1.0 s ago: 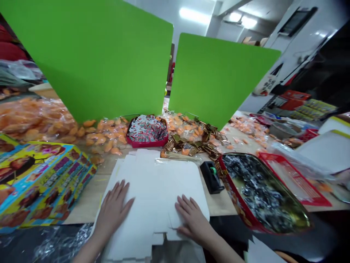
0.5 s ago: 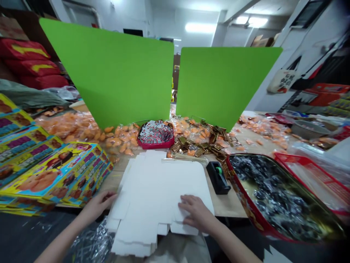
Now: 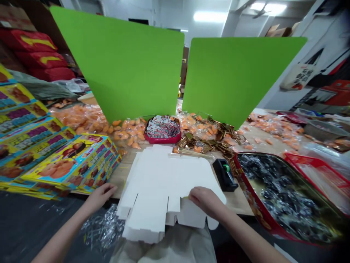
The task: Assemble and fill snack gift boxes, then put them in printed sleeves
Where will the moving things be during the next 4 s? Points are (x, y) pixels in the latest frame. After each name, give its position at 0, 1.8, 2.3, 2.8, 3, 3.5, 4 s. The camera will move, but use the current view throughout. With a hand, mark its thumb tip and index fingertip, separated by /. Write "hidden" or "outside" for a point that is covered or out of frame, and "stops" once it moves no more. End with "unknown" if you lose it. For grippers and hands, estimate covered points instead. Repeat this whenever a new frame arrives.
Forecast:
white cardboard box blank: (163, 187) (162, 194) (170, 194) (173, 199) (172, 199) (172, 194) (176, 192)
left hand: (120, 187)/(115, 194) (155, 163)/(155, 158) (163, 155)/(164, 161) (168, 166)/(166, 163) (167, 168)/(165, 165) (149, 207)/(164, 194) (162, 230)/(168, 212)

